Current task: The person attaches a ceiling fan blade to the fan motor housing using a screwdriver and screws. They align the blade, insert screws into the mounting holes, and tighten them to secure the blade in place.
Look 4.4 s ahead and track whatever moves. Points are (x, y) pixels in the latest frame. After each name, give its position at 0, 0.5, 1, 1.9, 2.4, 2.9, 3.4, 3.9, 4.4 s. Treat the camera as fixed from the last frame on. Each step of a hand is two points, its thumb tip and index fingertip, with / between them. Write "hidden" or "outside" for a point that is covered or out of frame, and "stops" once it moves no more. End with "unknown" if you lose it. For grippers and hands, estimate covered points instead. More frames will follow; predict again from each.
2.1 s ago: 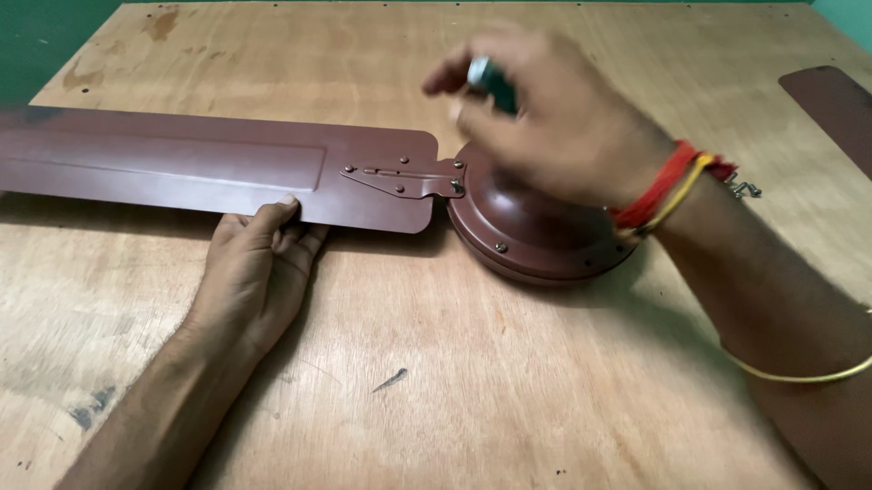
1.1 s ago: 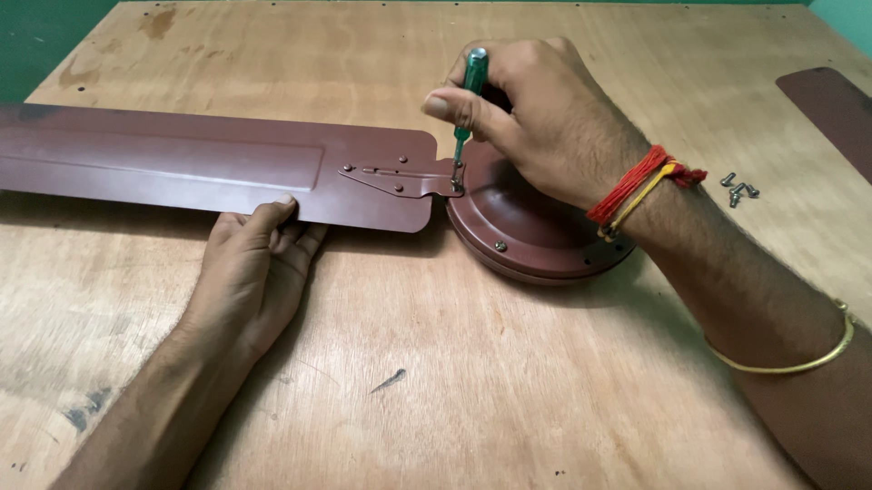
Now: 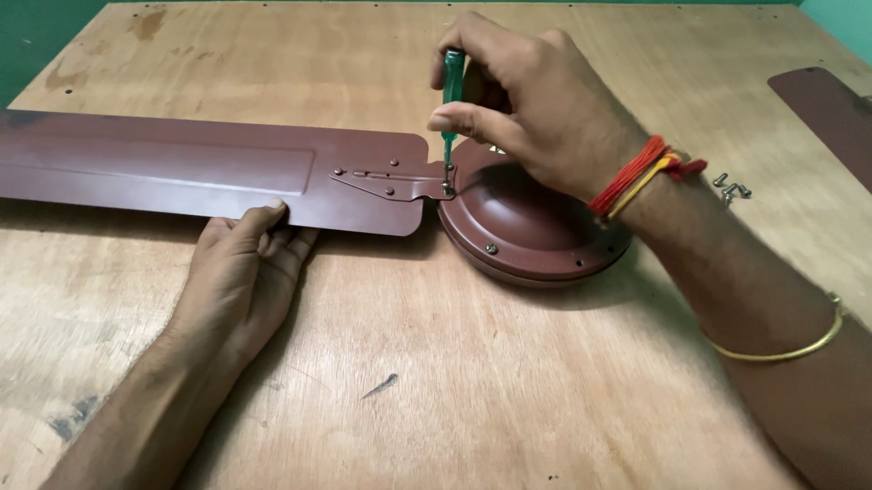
left hand: (280, 206)/(270, 219) (280, 205)/(263, 222) (279, 206)/(266, 217) (276, 203)/(275, 207) (260, 203)/(255, 214) stops
right hand: (435, 117)/(446, 77) (438, 120)/(441, 82) (454, 121)/(436, 78) (430, 126)/(461, 93) (428, 127)/(457, 105) (435, 123)/(429, 71) (444, 112)/(433, 62) (437, 105)/(439, 74) (427, 109)/(442, 58)

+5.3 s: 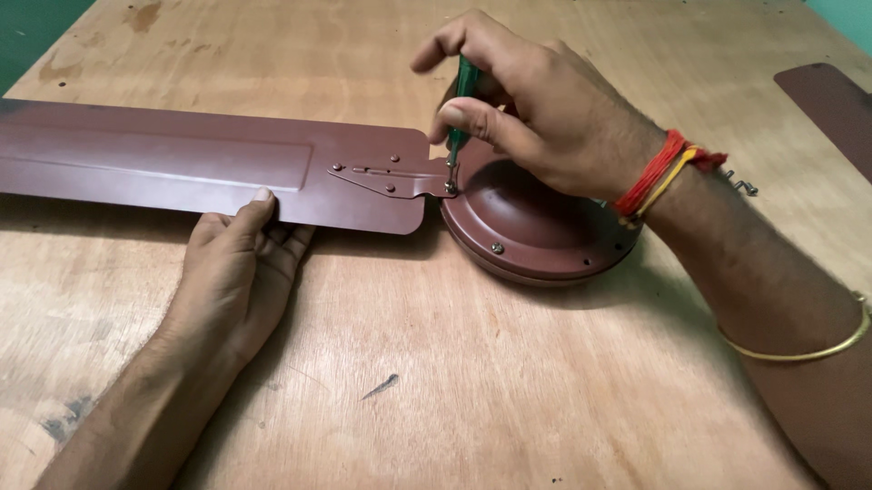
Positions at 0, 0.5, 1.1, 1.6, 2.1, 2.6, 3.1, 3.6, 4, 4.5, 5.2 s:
green-handled screwdriver: (462, 108) (459, 110) (463, 107) (466, 96) (470, 101) (478, 102) (479, 92) stops
brown fan blade: (193, 163) (194, 165) (194, 156) (193, 123) (196, 119) (194, 116) (194, 105) (196, 104) (193, 107) stops
left hand: (266, 195)/(275, 207) (267, 196)/(269, 212) (278, 204)/(255, 203) (187, 165)/(239, 138) (163, 176)/(239, 135) (186, 162)/(239, 135) (173, 162)/(233, 141) (160, 165)/(235, 151) (160, 166)/(237, 144) (157, 164)/(230, 156) (151, 172)/(236, 140)
right hand: (452, 106)/(437, 65) (444, 99)/(438, 69) (440, 113)/(454, 88) (451, 95)/(459, 46) (443, 91)/(477, 84) (477, 87)/(455, 53) (486, 59)/(487, 68) (475, 63)/(478, 50) (476, 63)/(495, 64) (482, 71)/(455, 38) (462, 71)/(465, 47)

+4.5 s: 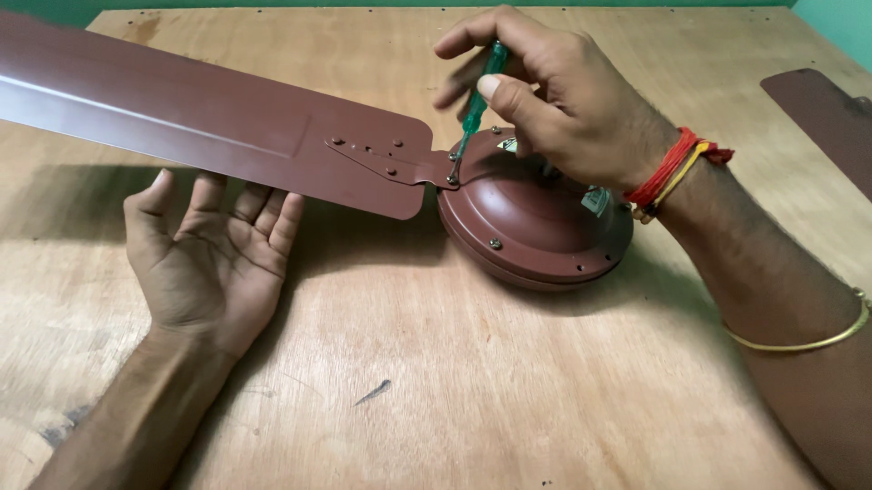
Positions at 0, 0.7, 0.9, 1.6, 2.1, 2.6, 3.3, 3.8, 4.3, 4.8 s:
left hand: (157, 170)/(230, 163) (151, 178)/(236, 147) (153, 176)/(237, 146) (155, 174)/(235, 145) (157, 174)/(238, 144) (162, 175)/(241, 146) (166, 171)/(241, 144) (166, 170)/(241, 143) (167, 170)/(240, 145) (174, 171)/(240, 150)
right hand: (475, 79)/(449, 49) (457, 80)/(459, 57) (467, 81)/(467, 72) (478, 80)/(483, 50) (458, 87)/(472, 82) (475, 87)/(446, 51) (460, 93)/(470, 80) (453, 93)/(472, 61) (455, 111)/(448, 68) (444, 115)/(468, 86)

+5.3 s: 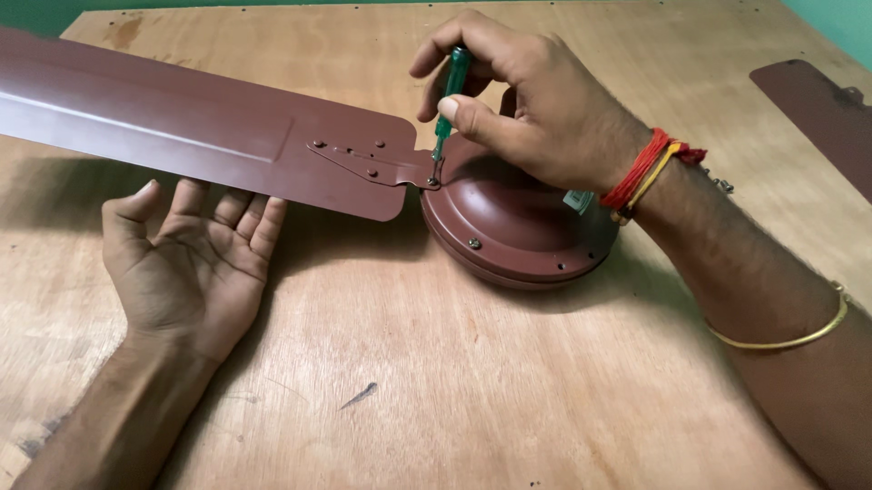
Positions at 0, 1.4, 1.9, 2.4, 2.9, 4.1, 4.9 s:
green-handled screwdriver: (450, 106) (445, 113) (442, 111) (443, 109) (438, 113) (766, 190) (802, 148)
brown fan blade: (173, 120) (180, 125) (177, 126) (180, 123) (185, 128) (214, 136) (414, 124)
left hand: (159, 172)/(228, 145) (166, 175)/(229, 143) (165, 176)/(226, 142) (169, 173)/(228, 140) (173, 166)/(224, 158) (189, 160)/(234, 171) (418, 257)/(342, 212)
right hand: (453, 107)/(429, 70) (426, 121)/(447, 81) (419, 118)/(446, 78) (416, 112)/(452, 78) (410, 114)/(436, 79) (727, 199)/(728, 181) (789, 139)/(793, 156)

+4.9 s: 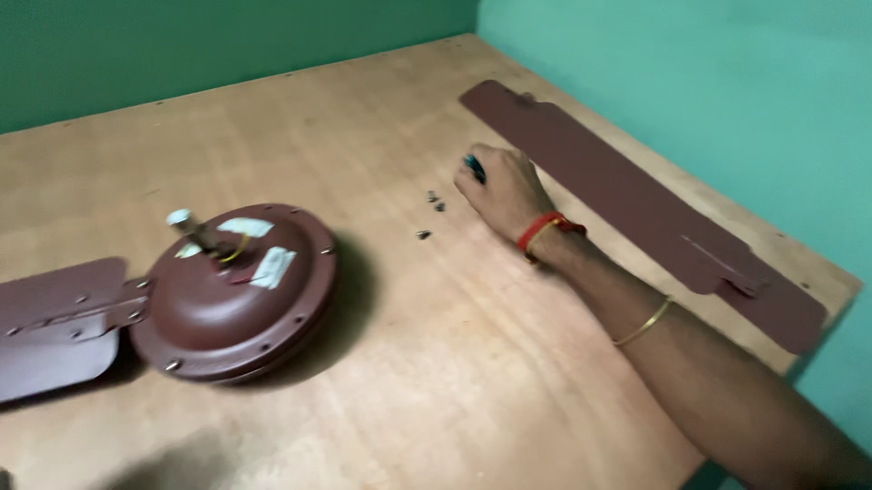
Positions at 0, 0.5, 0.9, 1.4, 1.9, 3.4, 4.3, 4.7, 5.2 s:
green-handled screwdriver: (474, 167) (595, 145) (626, 143) (695, 109) (343, 168) (262, 195) (351, 334) (342, 256) (372, 254)
brown fan blade: (48, 333) (48, 333) (48, 333) (48, 333) (48, 333) (5, 216) (269, 153) (279, 140) (316, 140)
round brown fan motor housing: (234, 293) (234, 293) (234, 293) (234, 293) (234, 293) (214, 272) (282, 305) (298, 258) (294, 287)
brown fan blade: (613, 191) (529, 186) (541, 169) (561, 103) (151, 366) (66, 412) (230, 346) (247, 269) (157, 243)
left hand: (156, 381)/(83, 363) (538, 239)/(510, 209) (595, 228)/(559, 207) (572, 199)/(558, 191) (253, 328)/(297, 314) (94, 398)/(126, 366) (129, 314)/(201, 298) (172, 234)/(223, 234) (79, 236)/(143, 236)
right hand: (461, 165)/(474, 173) (585, 149)/(592, 161) (615, 148)/(621, 163) (662, 107)/(660, 131) (337, 182)/(354, 198) (249, 207)/(267, 207) (330, 347)/(341, 319) (324, 267)/(342, 268) (346, 260)/(365, 260)

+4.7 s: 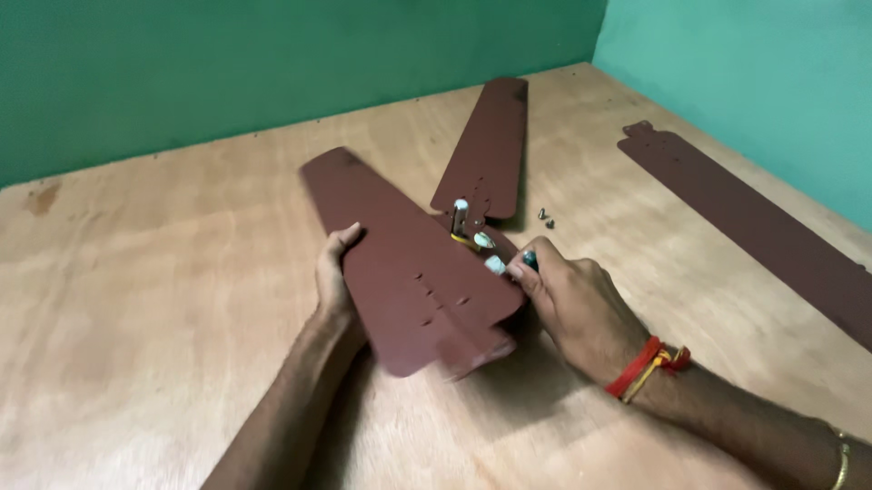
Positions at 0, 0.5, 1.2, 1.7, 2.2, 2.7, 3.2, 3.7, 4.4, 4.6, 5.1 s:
green-handled screwdriver: (530, 259) (551, 260) (541, 271) (438, 179) (360, 222) (365, 221) (368, 225) (368, 228) (370, 236) (369, 245) (366, 248)
round brown fan motor housing: (484, 256) (464, 281) (420, 282) stops
brown fan blade: (395, 259) (328, 228) (135, 287) (139, 289) (126, 292) (118, 289) (135, 286) (148, 286) (137, 278) (133, 277) (131, 274)
small metal screw: hidden hidden (514, 288) (435, 268) (357, 248) (352, 248) (349, 250) (343, 248) hidden hidden hidden
left hand: (355, 222)/(384, 225) (285, 215)/(320, 220) (168, 279)/(178, 279) (173, 293)/(178, 292) (184, 290)/(180, 289) (176, 288)/(177, 288) (171, 284)/(179, 281) (173, 282)/(184, 277) (196, 282)/(195, 280) stops
right hand: (516, 267)/(525, 269) (530, 263)/(537, 265) (522, 273)/(513, 284) (406, 185)/(409, 181) (339, 238)/(338, 227) (342, 242)/(346, 232) (339, 245)/(346, 233) (339, 244)/(351, 235) (364, 248)/(351, 244) (369, 252)/(355, 250) (368, 259)/(350, 255)

